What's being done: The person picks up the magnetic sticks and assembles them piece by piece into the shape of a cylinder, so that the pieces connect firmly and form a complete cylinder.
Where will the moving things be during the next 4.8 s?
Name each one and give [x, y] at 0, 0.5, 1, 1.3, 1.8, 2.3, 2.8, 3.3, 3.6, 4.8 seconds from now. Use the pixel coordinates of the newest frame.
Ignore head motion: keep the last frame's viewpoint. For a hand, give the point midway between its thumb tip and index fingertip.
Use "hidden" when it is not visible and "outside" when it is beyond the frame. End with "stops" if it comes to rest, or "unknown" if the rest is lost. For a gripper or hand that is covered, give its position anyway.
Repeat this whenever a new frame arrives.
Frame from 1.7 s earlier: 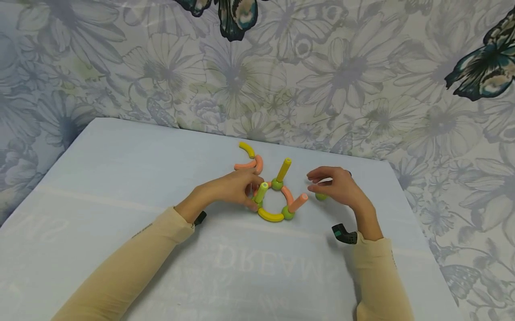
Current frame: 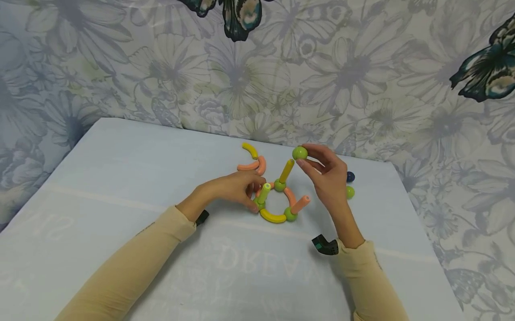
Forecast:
dark blue magnetic ball: [350, 177] [350, 177] [350, 177] [350, 177] [350, 177] [350, 177] [349, 175] [345, 163] [327, 167] [316, 181]
right hand: [296, 154] [291, 155] [290, 153] [293, 152] [314, 152] [350, 159] [341, 172] [337, 161] [322, 166] [312, 182]

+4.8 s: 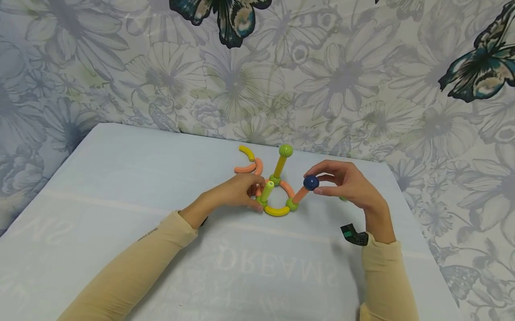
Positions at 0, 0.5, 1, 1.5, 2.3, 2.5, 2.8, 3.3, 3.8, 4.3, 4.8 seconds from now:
magnetic ring frame with upright sticks: [278, 193] [278, 193] [281, 193] [285, 191] [288, 190] [288, 191] [287, 190] [284, 191] [280, 195] [278, 198] [277, 200]
green magnetic ball: [286, 151] [286, 151] [286, 150] [284, 151] [280, 159] [280, 159] [278, 159] [273, 163] [269, 171] [266, 176] [265, 179]
dark blue magnetic ball: [311, 183] [311, 184] [317, 179] [322, 168] [319, 159] [319, 159] [316, 157] [311, 158] [305, 160] [300, 161] [298, 162]
pink curved magnetic stick: [245, 169] [245, 169] [245, 169] [245, 169] [245, 169] [245, 169] [245, 169] [248, 168] [249, 175] [243, 173] [245, 156]
left hand: [254, 203] [253, 203] [259, 206] [266, 213] [277, 220] [277, 219] [266, 213] [238, 175] [236, 176] [235, 172] [235, 147]
right hand: [307, 183] [291, 207] [291, 201] [297, 193] [294, 184] [292, 184] [291, 183] [285, 182] [280, 187] [277, 189] [276, 191]

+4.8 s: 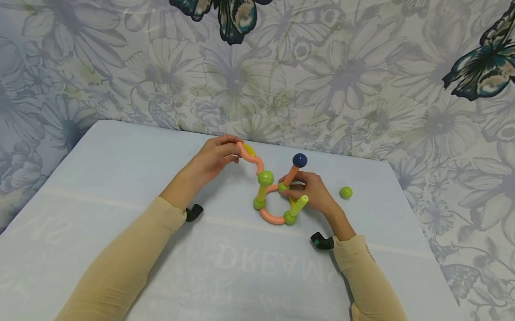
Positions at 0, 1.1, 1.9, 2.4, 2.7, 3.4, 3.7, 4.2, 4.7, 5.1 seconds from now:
magnetic ring frame with upright sticks: [278, 199] [276, 202] [274, 205] [274, 205] [277, 200] [290, 186] stops
green magnetic ball: [266, 178] [266, 185] [266, 191] [266, 191] [269, 183] [284, 160] stops
dark blue magnetic ball: [299, 160] [295, 161] [287, 165] [288, 165] [294, 163] [312, 151] stops
pink curved magnetic stick: [245, 154] [260, 166] [269, 171] [270, 170] [276, 165] [295, 149] stops
left hand: [236, 146] [253, 158] [261, 166] [254, 182] [250, 192] [260, 195] [269, 205] stops
right hand: [277, 190] [272, 191] [267, 192] [269, 193] [275, 190] [290, 177] [291, 177] [325, 176] [334, 188] [332, 184]

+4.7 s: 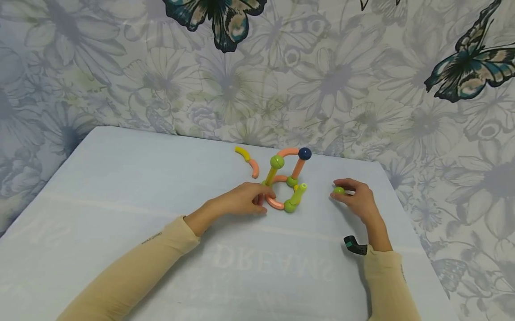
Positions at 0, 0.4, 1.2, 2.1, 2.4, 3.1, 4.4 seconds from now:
magnetic ring frame with upright sticks: [282, 188] [283, 188] [283, 188] [283, 188] [282, 188] [281, 189] [289, 179]
green magnetic ball: [277, 162] [277, 162] [277, 162] [277, 162] [277, 162] [274, 160] [285, 147]
dark blue magnetic ball: [305, 153] [305, 153] [305, 153] [305, 153] [305, 153] [305, 159] [316, 155]
green magnetic ball: [339, 191] [333, 186] [312, 177] [306, 181] [304, 182] [296, 186] [293, 157]
pink curved magnetic stick: [288, 152] [288, 152] [288, 152] [288, 152] [288, 152] [290, 154] [301, 147]
left hand: [264, 205] [264, 206] [264, 206] [264, 205] [263, 205] [260, 202] [272, 187]
right hand: [327, 188] [324, 184] [304, 176] [297, 183] [298, 190] [284, 184] [294, 179]

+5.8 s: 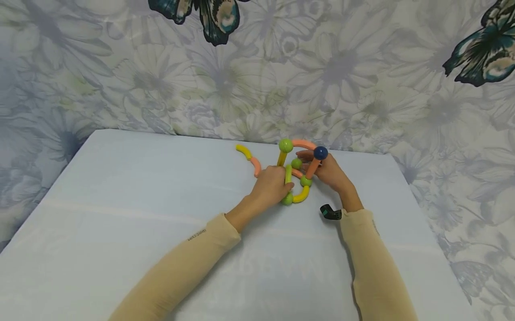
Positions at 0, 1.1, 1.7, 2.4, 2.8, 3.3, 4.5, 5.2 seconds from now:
green magnetic ball: [296, 164] [325, 164] [337, 152] [300, 172] [296, 175] stops
left hand: [282, 186] [283, 186] [283, 190] [283, 192] [282, 193] [282, 193] [253, 170] [257, 165]
right hand: [294, 158] [318, 162] [331, 151] [294, 173] [291, 176] [286, 183] [280, 195] [281, 198]

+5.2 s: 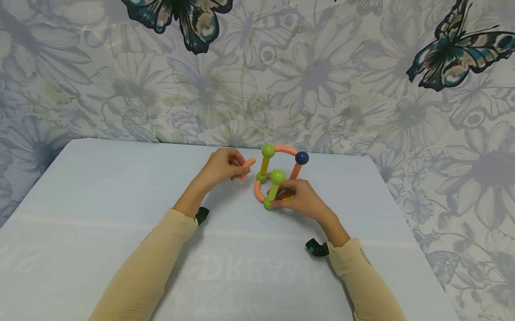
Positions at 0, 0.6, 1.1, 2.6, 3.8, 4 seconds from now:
dark blue magnetic ball: [302, 158] [302, 158] [302, 158] [304, 157] [297, 167] [294, 166]
green magnetic ball: [278, 177] [278, 177] [278, 177] [274, 181] [252, 162] [251, 160]
pink curved magnetic stick: [246, 166] [256, 164] [263, 166] [263, 165] [258, 148] [257, 146]
left hand: [241, 169] [250, 165] [260, 167] [264, 203] [247, 188] [247, 187]
right hand: [265, 200] [265, 201] [263, 200] [284, 183] [277, 189] [275, 189]

